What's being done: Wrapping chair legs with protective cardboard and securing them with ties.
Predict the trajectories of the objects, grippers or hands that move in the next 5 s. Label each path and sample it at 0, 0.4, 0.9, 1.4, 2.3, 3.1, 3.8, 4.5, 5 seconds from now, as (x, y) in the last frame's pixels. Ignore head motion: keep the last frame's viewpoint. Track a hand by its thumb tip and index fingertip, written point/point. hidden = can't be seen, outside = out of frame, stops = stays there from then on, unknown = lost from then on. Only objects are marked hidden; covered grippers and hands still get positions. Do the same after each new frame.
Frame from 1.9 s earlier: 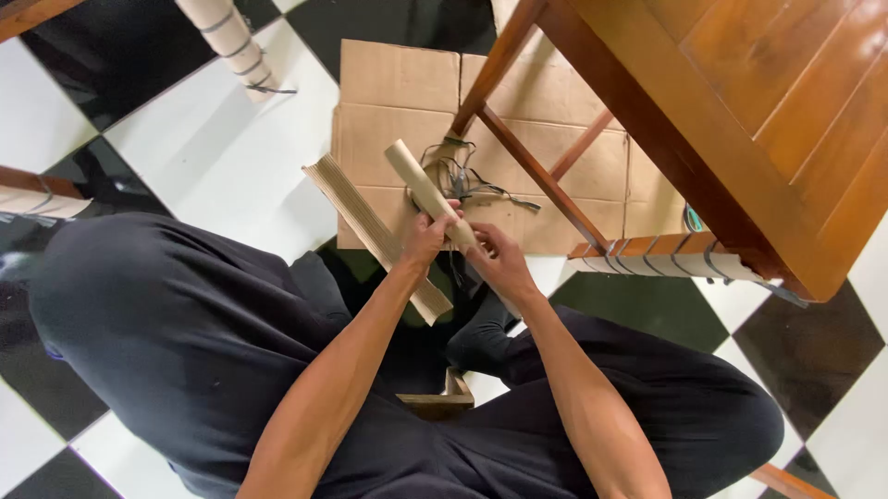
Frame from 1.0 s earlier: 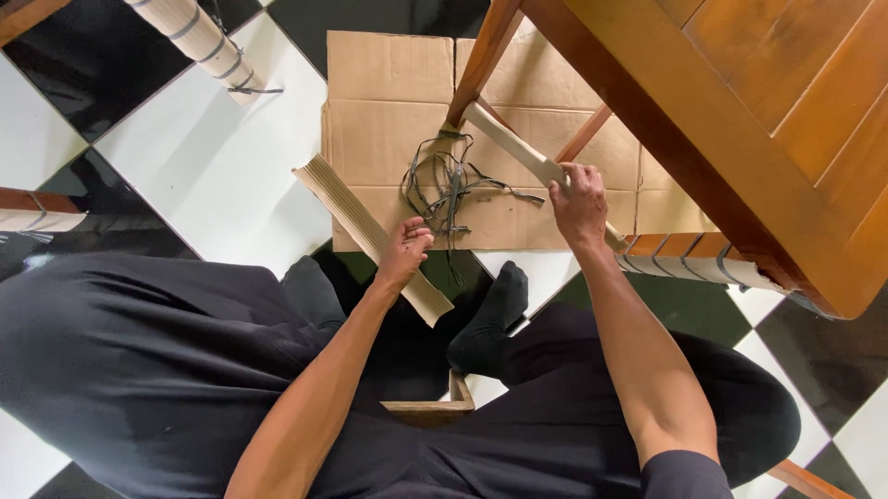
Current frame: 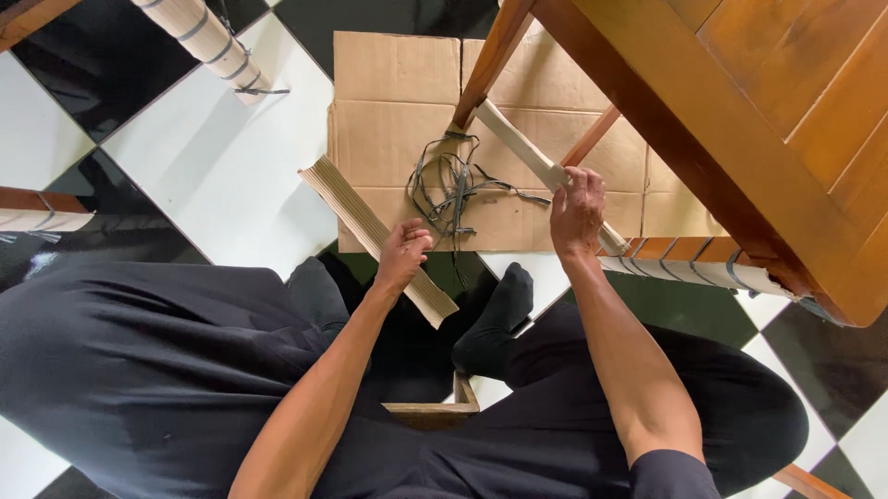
folded cardboard strip: (551, 175) (552, 174) (553, 176) (551, 175) (550, 182) (550, 182) (550, 182) (550, 182) (516, 169)
black tie strap: hidden hidden hidden hidden (454, 214) (396, 254) (402, 253) (553, 164) (516, 179)
left hand: (426, 237)/(420, 222) (424, 237)/(417, 222) (417, 237)/(412, 224) (402, 240)/(394, 231) (376, 254)/(370, 246) (387, 233)/(399, 235) (379, 232)/(395, 236) (511, 180)/(504, 185) (508, 168)/(504, 175)
right hand: (560, 188)/(569, 169) (558, 182)/(567, 170) (556, 190)/(571, 177) (554, 192)/(572, 173) (454, 211)/(458, 204) (412, 265)/(417, 268) (422, 265)/(426, 266) (563, 162)/(562, 164) (513, 171)/(519, 177)

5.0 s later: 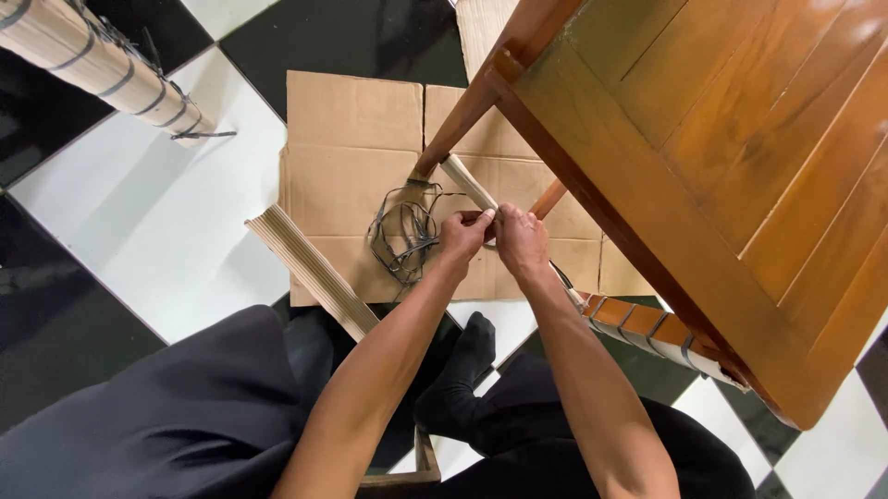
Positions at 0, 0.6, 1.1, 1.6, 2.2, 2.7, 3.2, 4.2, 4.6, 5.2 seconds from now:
folded cardboard strip: (497, 212) (495, 216) (510, 219) (519, 231) (529, 234) (511, 267) (520, 252) (548, 232) stops
black tie strap: (497, 222) (491, 233) (493, 227) (486, 225) (472, 240) (472, 254) (479, 250) (494, 208) (493, 207) (502, 206)
left hand: (489, 210)/(485, 214) (480, 223)/(482, 221) (489, 220)/(485, 210) (481, 217)/(479, 218) (504, 211)/(495, 204) (491, 237)/(503, 206) (489, 223)/(490, 209) (500, 205)/(491, 202) (501, 206)/(494, 202) (521, 195)/(519, 185)
right hand: (494, 216)/(500, 221) (495, 221)/(496, 220) (501, 217)/(510, 208) (488, 228)/(480, 234) (465, 244)/(461, 246) (487, 242)/(488, 240) (487, 248)/(476, 254) (500, 212)/(498, 211) (498, 212)/(495, 210) (492, 219)/(492, 213)

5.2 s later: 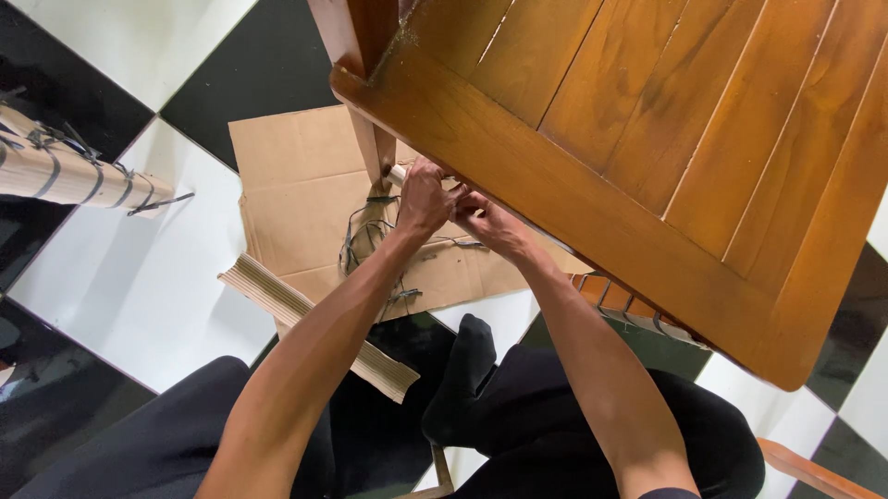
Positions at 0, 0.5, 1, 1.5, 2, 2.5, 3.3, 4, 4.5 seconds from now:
black tie strap: (457, 198) (453, 209) (455, 215) (464, 222) (461, 217) stops
left hand: (472, 184)/(467, 174) (453, 204)/(443, 202) (451, 216)/(450, 212) (450, 198)/(442, 211) (451, 211)/(453, 220) (441, 227)/(444, 240) (441, 227)/(441, 240) (454, 211)/(445, 214) (454, 217)/(450, 217)
right hand: (451, 213)/(452, 207) (454, 210)/(466, 214) (461, 206)/(467, 205) (461, 214)/(464, 209) (467, 205)/(470, 204) (473, 196)/(481, 195) (465, 200)/(466, 203) (457, 217)/(459, 215) (460, 207)/(461, 213)

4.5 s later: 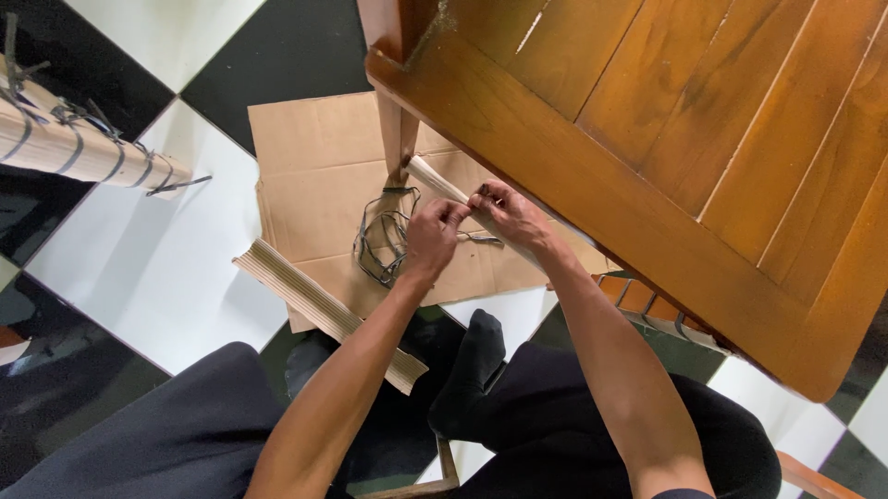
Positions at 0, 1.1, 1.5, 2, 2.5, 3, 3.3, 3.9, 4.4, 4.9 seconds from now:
black tie strap: (472, 238) (472, 238) (472, 238) (472, 238) (472, 238) (472, 238) (472, 238) (399, 261) (384, 282) (398, 279)
left hand: (466, 207)/(463, 208) (465, 197)/(475, 195) (473, 200)/(472, 199) (462, 202)/(454, 198) (450, 200)/(445, 195) (402, 224)/(399, 210) (400, 271)/(397, 263) (392, 256)/(392, 249) (380, 261)/(380, 255) (394, 249)/(400, 247)
right hand: (473, 198)/(473, 204) (476, 206)/(484, 201) (482, 205)/(484, 201) (485, 202)/(487, 199) (491, 207)/(492, 206) (495, 205)/(495, 193) (504, 306)/(503, 283) (530, 339)/(535, 308) (494, 344)/(504, 335) (486, 337)/(497, 326)

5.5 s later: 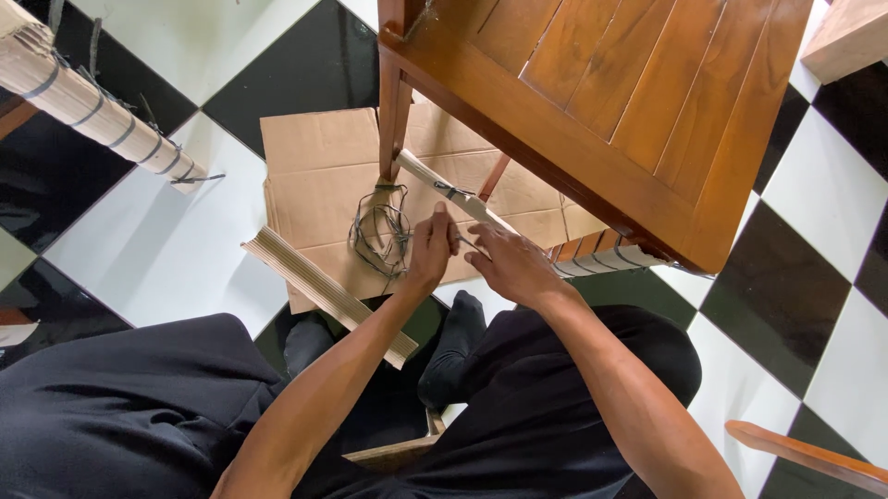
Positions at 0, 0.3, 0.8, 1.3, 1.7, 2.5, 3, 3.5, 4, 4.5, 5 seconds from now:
black tie strap: (462, 240) (465, 229) (458, 239) (464, 234) (468, 236) (457, 226) (451, 228) (448, 225) (444, 226) (450, 215) (477, 131)
left hand: (439, 204)/(449, 241) (428, 198)/(445, 225) (410, 203)/(427, 223) (422, 198)/(458, 220) (466, 237)/(470, 244) (436, 213)/(441, 217) (426, 214)/(431, 217) (422, 212)/(426, 218) (414, 211)/(418, 217) (396, 206)/(399, 213) (417, 203)/(416, 200)
right hand: (467, 254)/(474, 232) (481, 233)/(487, 234) (463, 251)/(478, 248) (469, 245)/(481, 242) (472, 248)/(488, 246) (469, 242)/(484, 246) (469, 241)/(484, 248) (470, 241)/(484, 246) (467, 241)/(481, 247) (480, 227)/(485, 232) (493, 132)/(502, 129)

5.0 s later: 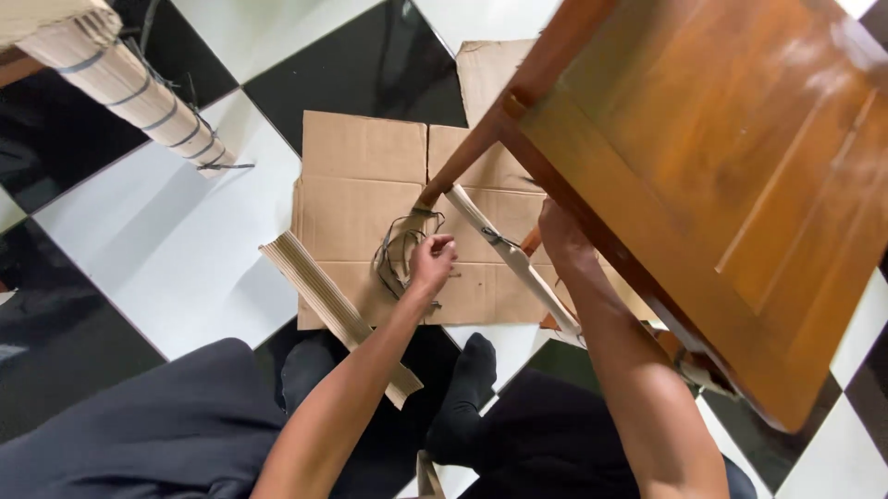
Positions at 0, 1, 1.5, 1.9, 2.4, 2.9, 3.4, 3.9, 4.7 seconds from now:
black tie strap: (536, 186) (455, 228) (462, 230) (460, 244) (463, 245) (462, 246) (471, 212) stops
left hand: (453, 242)/(451, 238) (453, 233)/(451, 241) (454, 230)/(447, 237) (475, 230)/(466, 225) (477, 224)/(479, 218) (484, 214)/(482, 205) (476, 209)/(465, 206) (447, 237)/(438, 248) (480, 208)/(469, 210)
right hand: (555, 195)/(565, 192) (471, 215)/(480, 215) (455, 244)/(452, 247) (461, 243)/(456, 249) (485, 238)/(481, 233) (460, 261)/(451, 265) (475, 221)/(475, 209) (488, 206)/(483, 211) (466, 229)/(466, 224)

